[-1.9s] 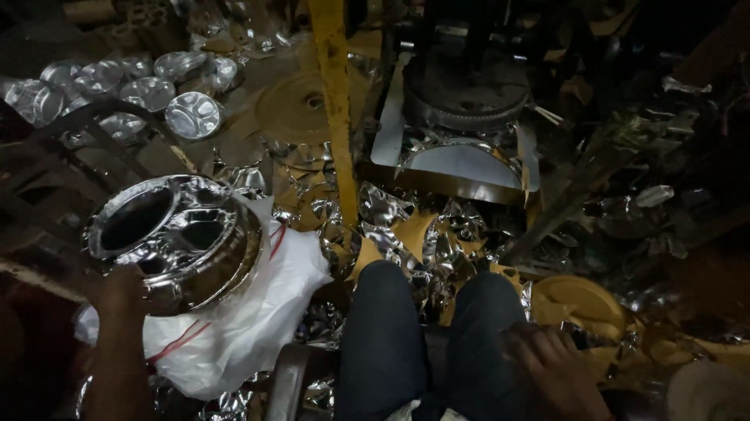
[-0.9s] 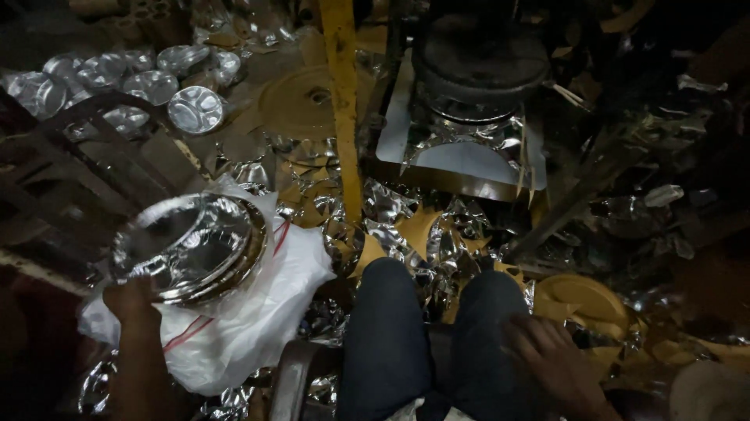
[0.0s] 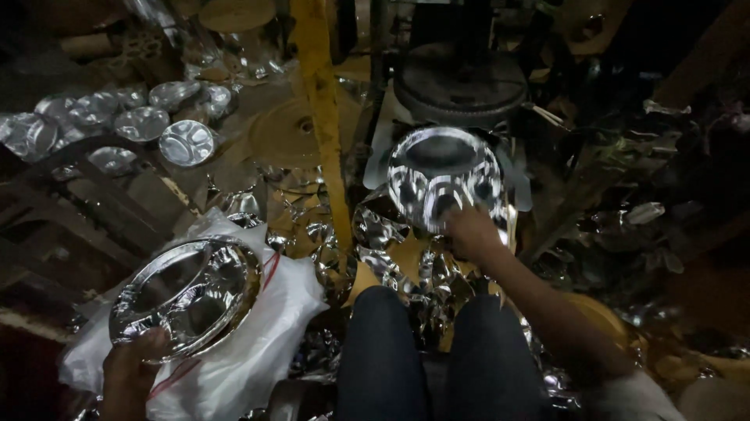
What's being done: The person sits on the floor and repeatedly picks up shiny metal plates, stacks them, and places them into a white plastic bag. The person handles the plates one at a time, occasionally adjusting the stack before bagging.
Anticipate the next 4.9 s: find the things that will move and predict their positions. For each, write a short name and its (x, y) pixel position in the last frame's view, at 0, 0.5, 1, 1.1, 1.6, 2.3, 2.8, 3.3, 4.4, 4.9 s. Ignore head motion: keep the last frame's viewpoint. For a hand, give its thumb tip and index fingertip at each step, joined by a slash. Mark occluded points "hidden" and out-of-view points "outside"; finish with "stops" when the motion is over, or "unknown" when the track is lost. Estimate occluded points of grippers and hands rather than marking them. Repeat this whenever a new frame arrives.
stack of silver foil plates: (185, 297) (186, 303) (405, 343) (434, 363) (433, 361) (439, 350) (437, 356) (435, 362) (434, 334) (428, 356)
silver foil compartment plate: (445, 181) (483, 278) (495, 295) (447, 349) (433, 357) (439, 349) (437, 355) (435, 361) (434, 334) (428, 356)
silver foil compartment plate: hidden hidden hidden hidden hidden hidden hidden hidden (445, 147) (458, 268)
left hand: (146, 338)/(152, 331) (182, 338)/(176, 333) (367, 337)/(370, 320) (372, 333)/(365, 312) (370, 327)/(364, 309) (388, 337)/(387, 323) (385, 346)/(378, 316) (388, 343)/(379, 317) (383, 328)/(380, 325) (366, 313)/(367, 311)
right hand: (447, 243)/(442, 222) (499, 333)/(501, 311) (499, 397)/(486, 373) outside/(453, 416) outside (497, 343)/(505, 318) (491, 352)/(511, 312) (483, 375)/(497, 330) (449, 193)/(449, 162) (443, 326)/(439, 306)

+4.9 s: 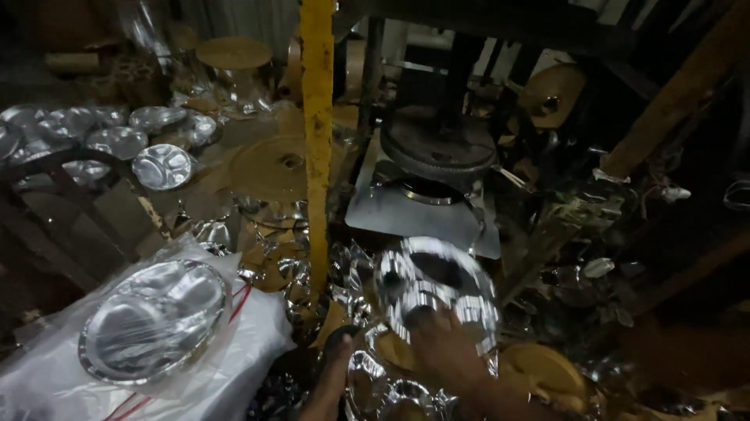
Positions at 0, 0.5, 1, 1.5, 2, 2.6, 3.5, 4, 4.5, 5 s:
silver foil compartment plate: (437, 297) (413, 378) (408, 385) (409, 387) (410, 388) (410, 389) (409, 389) (410, 384) (405, 372) hidden
silver foil compartment plate: hidden hidden hidden hidden hidden hidden (436, 188) (436, 188) (433, 205) (418, 379)
left hand: (346, 339)/(345, 338) (359, 359)/(361, 358) (359, 355)/(364, 360) (358, 355)/(361, 353) (359, 357)/(362, 352) (361, 357)/(361, 350) (354, 378)/(358, 354) (359, 370)/(360, 353) (354, 360)/(347, 339) (339, 337)/(362, 346)

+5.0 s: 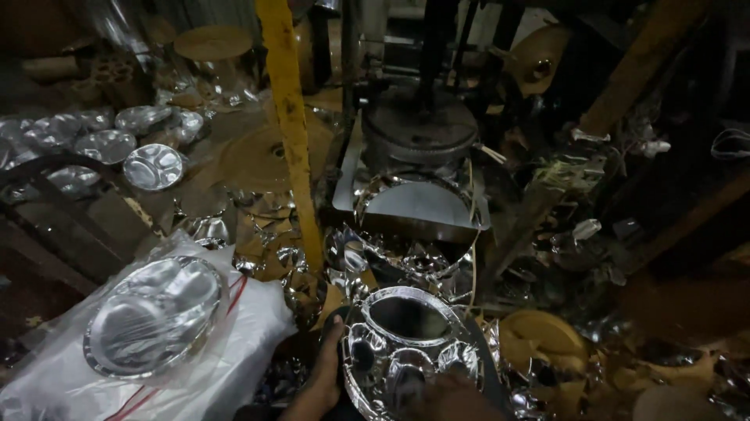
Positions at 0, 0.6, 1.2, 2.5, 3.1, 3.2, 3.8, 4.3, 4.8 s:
silver foil compartment plate: hidden hidden hidden hidden hidden hidden (410, 165) (427, 268) (413, 356)
left hand: (337, 320)/(361, 327) (352, 343)/(351, 327) (356, 335)/(353, 332) (354, 335)/(352, 332) (356, 338)/(356, 333) (357, 338)/(356, 331) (352, 340)/(351, 329) (347, 322)/(356, 329) (355, 339)/(360, 334)
right hand: (419, 416)/(415, 406) (452, 345)/(473, 311) (447, 347)/(468, 324) (447, 345)/(469, 347) (447, 348)/(467, 315) (441, 339)/(468, 314) (408, 219)/(411, 185) (420, 318)/(407, 301) unknown

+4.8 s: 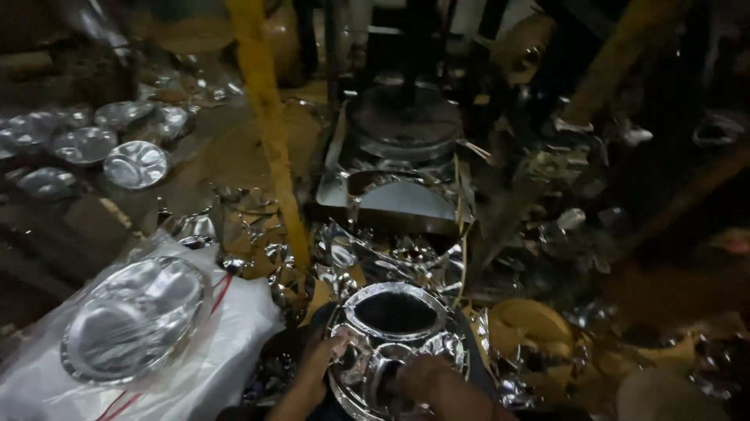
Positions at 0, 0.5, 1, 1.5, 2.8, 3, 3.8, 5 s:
silver foil compartment plate: hidden hidden hidden hidden hidden hidden (393, 164) (389, 350)
left hand: (340, 333)/(346, 328) (331, 322)/(341, 320) (321, 321)/(341, 325) (320, 319)/(339, 325) (323, 323)/(337, 326) (326, 326)/(340, 326) (329, 326)/(336, 328) (333, 338)/(338, 332)

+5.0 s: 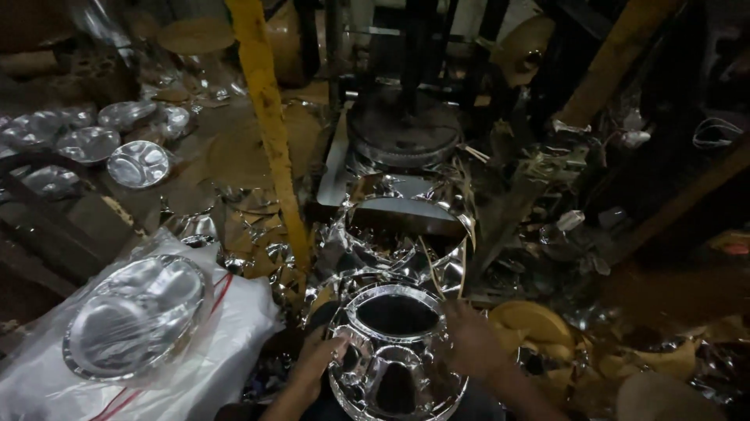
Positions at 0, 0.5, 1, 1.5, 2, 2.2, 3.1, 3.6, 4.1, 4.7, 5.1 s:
stack of silver foil plates: (397, 353) (395, 356) (395, 355) (395, 357) (394, 355) (395, 356) (389, 340) (386, 332) (392, 339) (408, 337) (400, 336)
silver foil compartment plate: (397, 352) (395, 355) (395, 354) (395, 356) (394, 354) (395, 354) (389, 340) (386, 332) (392, 339) hidden hidden
silver foil compartment plate: hidden hidden hidden hidden hidden hidden (390, 152) (390, 152) (403, 210) (413, 334) (404, 335)
left hand: (341, 339)/(345, 333) (342, 334)/(343, 329) (340, 334)/(341, 329) (341, 331)/(343, 333) (345, 340)/(340, 332) (342, 334)/(333, 331) (336, 325)/(340, 331) (329, 325)/(331, 325) (338, 327)/(342, 334) (341, 324)/(342, 327) (344, 334)/(345, 327)
right hand: (428, 348)/(435, 312) (433, 347)/(445, 325) (436, 343)/(449, 309) (436, 346)/(446, 324) (434, 346)/(447, 319) (437, 347)/(451, 317) (412, 254)/(418, 239) (403, 209)/(398, 201) (403, 264)/(404, 256) (402, 396)/(392, 385) (405, 373)/(403, 364)

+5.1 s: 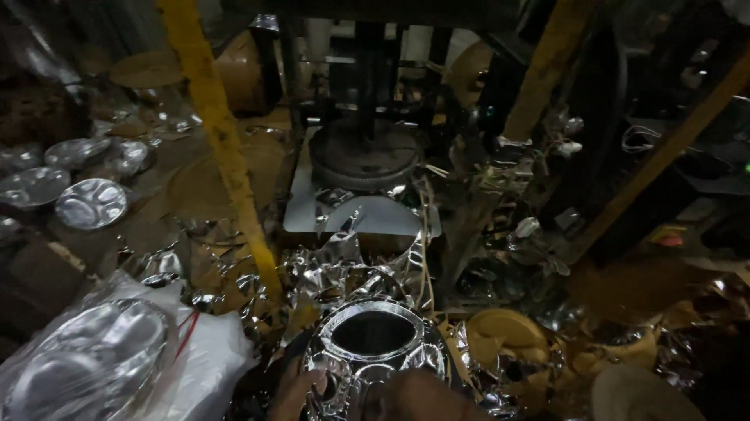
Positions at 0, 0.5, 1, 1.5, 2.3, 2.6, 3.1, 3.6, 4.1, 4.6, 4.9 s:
stack of silver foil plates: (375, 363) (370, 370) (370, 373) (370, 373) (373, 375) (374, 369) (372, 369) (364, 386) (366, 377) (366, 374) (353, 324)
silver foil compartment plate: (375, 361) (368, 369) (368, 371) (367, 372) (369, 375) (369, 369) (362, 367) (354, 383) hidden hidden hidden
silver foil compartment plate: hidden hidden hidden hidden hidden (354, 185) (354, 185) (347, 296) (362, 369) (363, 373) (350, 325)
left hand: (319, 368)/(320, 359) (318, 366)/(319, 362) (316, 365)/(317, 358) (318, 364)/(314, 357) (320, 369)/(317, 352) (318, 369)/(317, 359) (318, 370)/(319, 363) (300, 356)/(307, 354) (313, 381)/(306, 352) (299, 384)/(302, 356) (285, 358)/(285, 338)
right hand: (381, 400)/(378, 391) (407, 353)/(426, 314) (405, 356)/(423, 314) (404, 356)/(421, 317) (392, 306)/(406, 269) (358, 255)/(364, 223) (358, 242)/(358, 204) (370, 366)/(359, 339) (391, 389)/(389, 371) (408, 349)/(410, 340) (391, 303)/(400, 278)

